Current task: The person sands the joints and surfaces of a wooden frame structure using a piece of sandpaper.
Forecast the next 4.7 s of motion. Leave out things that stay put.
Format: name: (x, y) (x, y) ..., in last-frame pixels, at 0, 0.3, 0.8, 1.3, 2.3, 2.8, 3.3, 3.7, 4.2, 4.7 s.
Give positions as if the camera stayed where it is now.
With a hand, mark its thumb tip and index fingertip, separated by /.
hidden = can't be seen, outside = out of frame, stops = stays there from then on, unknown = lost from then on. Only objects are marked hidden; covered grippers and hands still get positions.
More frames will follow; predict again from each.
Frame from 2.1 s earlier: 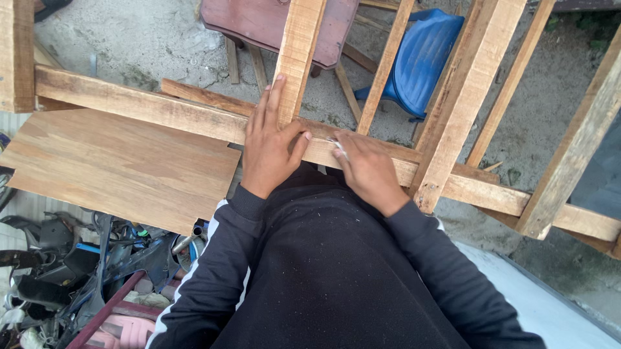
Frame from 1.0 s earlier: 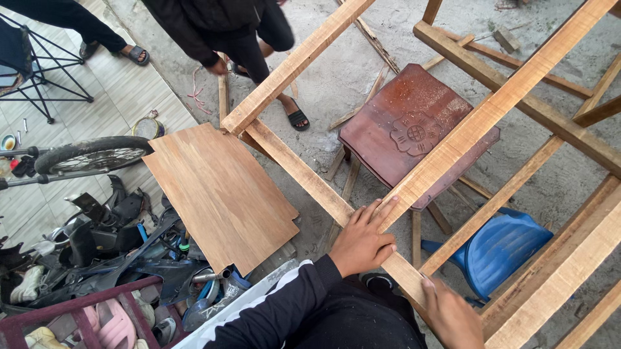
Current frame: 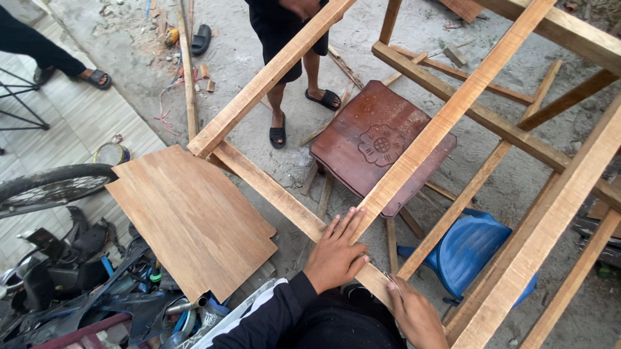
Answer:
small piece of sandpaper: (391, 279) (395, 280) (396, 279) (390, 276) (386, 266) (383, 260) (388, 263) (390, 266) (389, 264) (385, 260)
left hand: (368, 258)/(364, 255) (368, 258)/(365, 254) (368, 257)/(365, 252) (366, 255)/(363, 250) (364, 251)/(360, 248) (364, 250)/(364, 246) (366, 250)/(369, 244) (367, 251)/(368, 247) (371, 256)/(373, 245) (381, 256)/(384, 248)
right hand: (394, 285)/(394, 278) (398, 287)/(399, 284) (400, 286)/(401, 283) (391, 280)/(392, 277) (386, 271)/(388, 269) (386, 268)/(388, 264) (390, 266)/(391, 262) (391, 270)/(392, 265) (387, 268)/(390, 262) (397, 277)/(397, 269)

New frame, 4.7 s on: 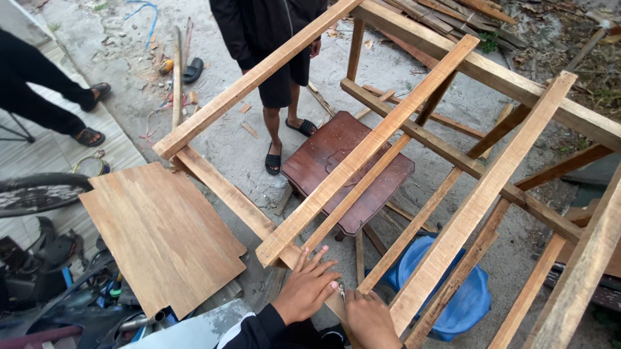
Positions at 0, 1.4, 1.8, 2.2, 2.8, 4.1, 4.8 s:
small piece of sandpaper: (343, 291) hidden (400, 328) (394, 329) (385, 330) outside outside
left hand: (334, 285)/(338, 277) (339, 298)/(342, 285) (363, 321)/(372, 290) (382, 316)/(393, 292) (377, 310)/(388, 286) outside/(460, 327) outside
right hand: (354, 308)/(354, 300) (363, 320)/(362, 288) (411, 345)/(411, 321) (375, 326)/(374, 314) (398, 344)/(391, 318) outside outside

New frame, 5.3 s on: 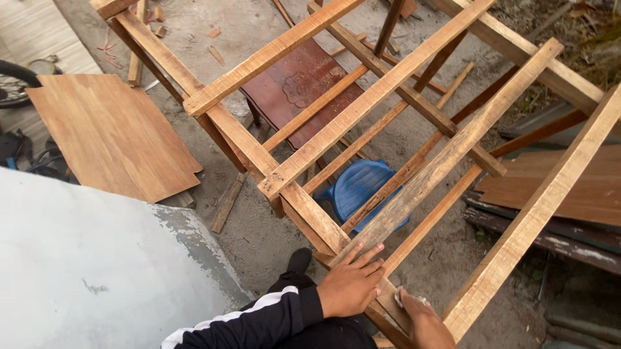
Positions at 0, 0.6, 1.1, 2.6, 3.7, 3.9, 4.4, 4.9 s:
left hand: (379, 294)/(383, 271) (409, 286)/(402, 265) (432, 302)/(411, 271) (412, 272)/(398, 267) (440, 265)/(419, 251) (450, 246)/(427, 238) (465, 211)/(451, 215) (470, 202)/(455, 204)
right hand: (409, 315)/(403, 289) (427, 297)/(418, 285) (435, 280)/(434, 274) (440, 248)/(435, 243) (451, 241)/(450, 239) (464, 223)/(461, 221) (475, 209)/(466, 206) (491, 193)/(479, 193)

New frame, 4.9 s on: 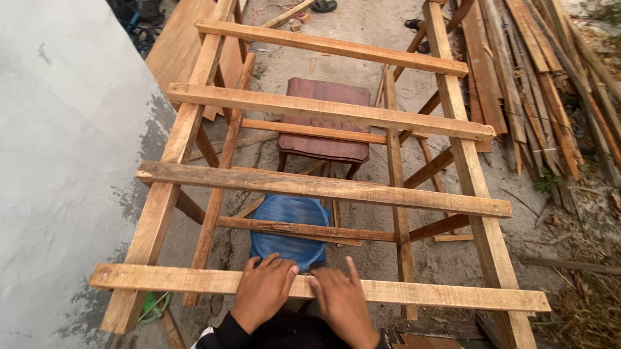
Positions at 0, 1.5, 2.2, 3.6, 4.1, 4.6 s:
left hand: (295, 267)/(293, 265) (387, 272)/(379, 268) (425, 277)/(415, 271) (413, 272)/(402, 268) (343, 269)/(336, 266) (348, 271)/(341, 271)
right hand: (316, 278)/(317, 276) (409, 274)/(405, 281) (460, 274)/(456, 276) (455, 278)/(451, 281) (381, 276)/(383, 276) (357, 272)/(360, 271)

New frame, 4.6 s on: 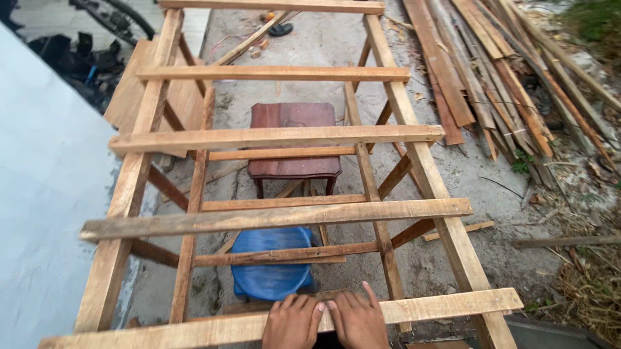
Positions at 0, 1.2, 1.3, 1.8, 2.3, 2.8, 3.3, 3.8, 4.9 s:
left hand: (321, 305)/(317, 305) (242, 298)/(240, 299) (243, 302)/(243, 303) (212, 297)/(206, 312) (196, 298)/(198, 304) (200, 304)/(203, 308) (216, 308)/(223, 303) (256, 309)/(257, 301) (355, 305)/(349, 295)
right hand: (332, 304)/(337, 301) (272, 305)/(285, 309) (266, 306)/(278, 307) (223, 311)/(236, 312) (214, 312)/(226, 315) (215, 313)/(227, 315) (252, 307)/(261, 308) (275, 315)/(284, 316) (370, 301)/(372, 299)

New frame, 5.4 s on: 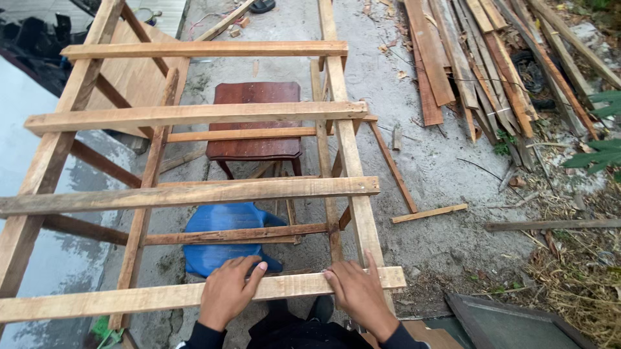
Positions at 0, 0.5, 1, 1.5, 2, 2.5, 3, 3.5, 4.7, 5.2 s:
small piece of sandpaper: hidden hidden hidden hidden hidden hidden (170, 277) (108, 282) (37, 294) (43, 274)
left hand: (262, 266)/(257, 261) (253, 271)/(250, 267) (258, 274)/(260, 270) (213, 277)/(214, 275) (191, 277)/(196, 272) (158, 279)/(165, 272) (123, 277)/(133, 264) (92, 272)/(95, 285) (8, 288)/(20, 279) outside/(9, 268)
right hand: (333, 275)/(333, 279) (332, 281)/(335, 273) (319, 268)/(320, 269) (285, 266)/(295, 267) (209, 280)/(218, 283) (193, 304)/(211, 283) (160, 301)/(172, 275) (98, 299)/(113, 273) (32, 320)/(40, 283) (8, 292)/(33, 272)

